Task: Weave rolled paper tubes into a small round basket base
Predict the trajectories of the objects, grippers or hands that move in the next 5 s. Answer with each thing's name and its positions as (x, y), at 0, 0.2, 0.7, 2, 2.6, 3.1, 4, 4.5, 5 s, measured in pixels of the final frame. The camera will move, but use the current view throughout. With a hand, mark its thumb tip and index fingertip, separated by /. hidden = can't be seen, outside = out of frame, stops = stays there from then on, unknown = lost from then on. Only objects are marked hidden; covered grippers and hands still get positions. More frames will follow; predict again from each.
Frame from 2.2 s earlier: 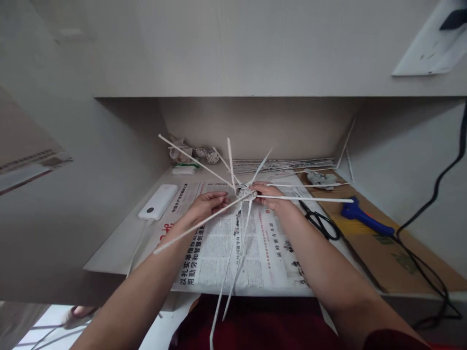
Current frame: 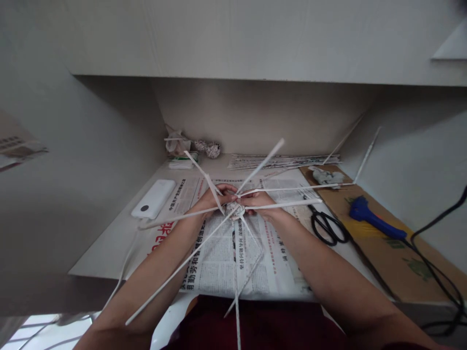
woven paper-tube basket base with long spokes: (235, 210) (234, 211) (233, 209) (236, 207) (223, 191) (235, 199) (234, 205) (234, 207) (231, 207)
left hand: (239, 199)/(237, 192) (240, 200)/(236, 195) (240, 196)/(232, 193) (239, 194)/(233, 193) (225, 181)/(218, 184) (236, 191)/(229, 191) (239, 197)/(234, 193) stops
right hand: (234, 200)/(237, 201) (234, 202)/(235, 202) (232, 195)/(237, 196) (238, 193)/(238, 193) (238, 189)/(225, 205) (238, 193)/(240, 195) (240, 193)/(240, 192) (241, 196)/(240, 195) (238, 200)/(237, 200)

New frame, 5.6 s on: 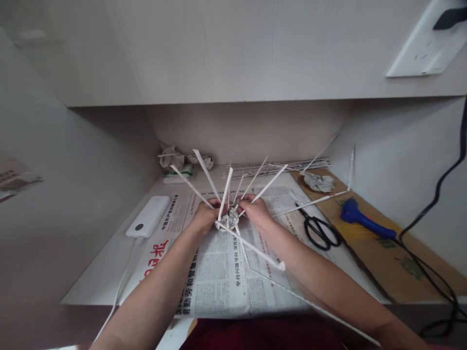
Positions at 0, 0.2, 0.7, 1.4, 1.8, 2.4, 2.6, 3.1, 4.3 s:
woven paper-tube basket base with long spokes: (230, 219) (229, 217) (226, 222) (218, 206) (223, 210) (229, 216) (228, 216) (228, 216) (233, 220)
left hand: (233, 209)/(229, 205) (233, 211)/(230, 206) (232, 214)/(232, 211) (221, 198)/(218, 195) (225, 199)/(225, 195) (232, 203)/(229, 205) (231, 202)/(228, 206) (231, 201)/(227, 201) (230, 213)/(229, 205)
right hand: (236, 200)/(235, 200) (234, 198)/(237, 202) (246, 187)/(245, 189) (258, 179)/(256, 180) (228, 197)/(227, 205) (233, 202)/(233, 203) (232, 203)/(232, 202) (228, 201)/(232, 203) (232, 206)/(235, 205)

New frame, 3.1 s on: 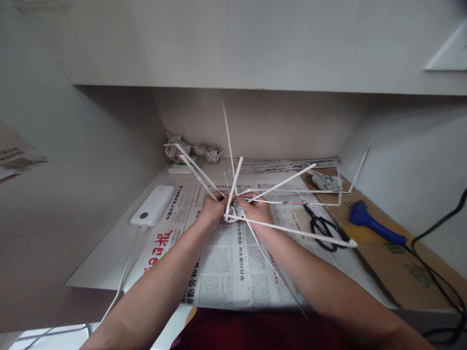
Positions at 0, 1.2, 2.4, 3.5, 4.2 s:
woven paper-tube basket base with long spokes: (234, 211) (239, 215) (236, 217) (223, 214) (215, 208)
left hand: (238, 196)/(234, 196) (237, 208)/(235, 199) (238, 201)/(233, 199) (231, 206)/(227, 201) (220, 200)/(219, 196)
right hand: (235, 195)/(238, 198) (238, 201)/(241, 200) (238, 203)/(241, 202) (238, 193)/(241, 198) (259, 176)/(262, 186)

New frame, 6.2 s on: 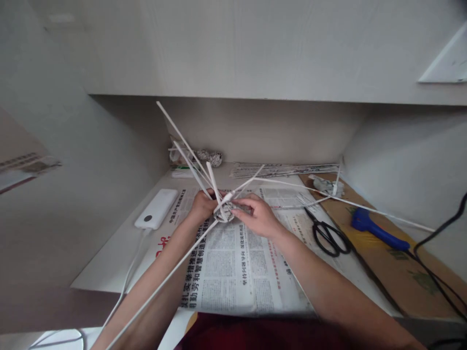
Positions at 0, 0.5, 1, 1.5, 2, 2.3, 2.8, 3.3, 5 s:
woven paper-tube basket base with long spokes: (224, 212) (227, 215) (222, 206) (227, 208) (232, 213) (236, 214) (235, 213) (223, 227) (241, 222)
left hand: (230, 200)/(226, 197) (228, 200)/(228, 197) (226, 195)/(223, 192) (228, 195)/(225, 193) (233, 197)/(232, 196) (238, 200)/(235, 198) (235, 199)/(233, 197) (220, 216)/(217, 214) (237, 211)/(233, 205)
right hand: (233, 210)/(232, 203) (233, 218)/(229, 206) (251, 219)/(235, 206) (235, 213)/(234, 213) (237, 205)/(233, 204) (239, 203)/(237, 204) (240, 201)/(239, 200) (226, 213)/(225, 213) unknown

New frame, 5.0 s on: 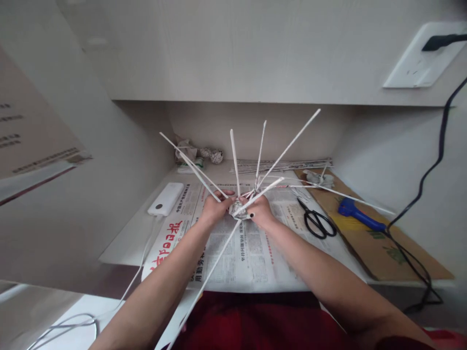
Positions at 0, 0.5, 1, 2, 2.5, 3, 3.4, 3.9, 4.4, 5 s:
woven paper-tube basket base with long spokes: (240, 208) (239, 205) (237, 208) (236, 209) (227, 207) (229, 201) (232, 203) (235, 204) (241, 207) (240, 211)
left hand: (237, 198)/(233, 194) (237, 198)/(235, 192) (241, 193)/(237, 194) (240, 200)/(234, 199) (230, 201)/(225, 199) (230, 195)/(226, 194) (233, 196)/(229, 195) (237, 199)/(233, 198) (240, 202)/(238, 199) (241, 206)/(241, 203)

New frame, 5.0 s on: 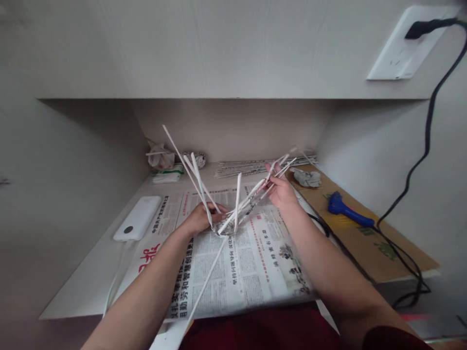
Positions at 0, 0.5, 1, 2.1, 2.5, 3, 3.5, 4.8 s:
woven paper-tube basket base with long spokes: (228, 224) (227, 223) (226, 218) (219, 213) (222, 214) (224, 214) (226, 214) (228, 217)
left hand: (228, 218)/(228, 214) (226, 218)/(227, 213) (225, 215)/(225, 210) (220, 202)/(218, 200) (223, 205)/(221, 202) (223, 206)/(222, 203) (226, 205)/(224, 205) (226, 203)/(225, 203)
right hand: (267, 177)/(268, 166) (275, 152)/(275, 150) (295, 123)/(294, 125) (222, 204)/(225, 202) (230, 203)/(232, 204) stops

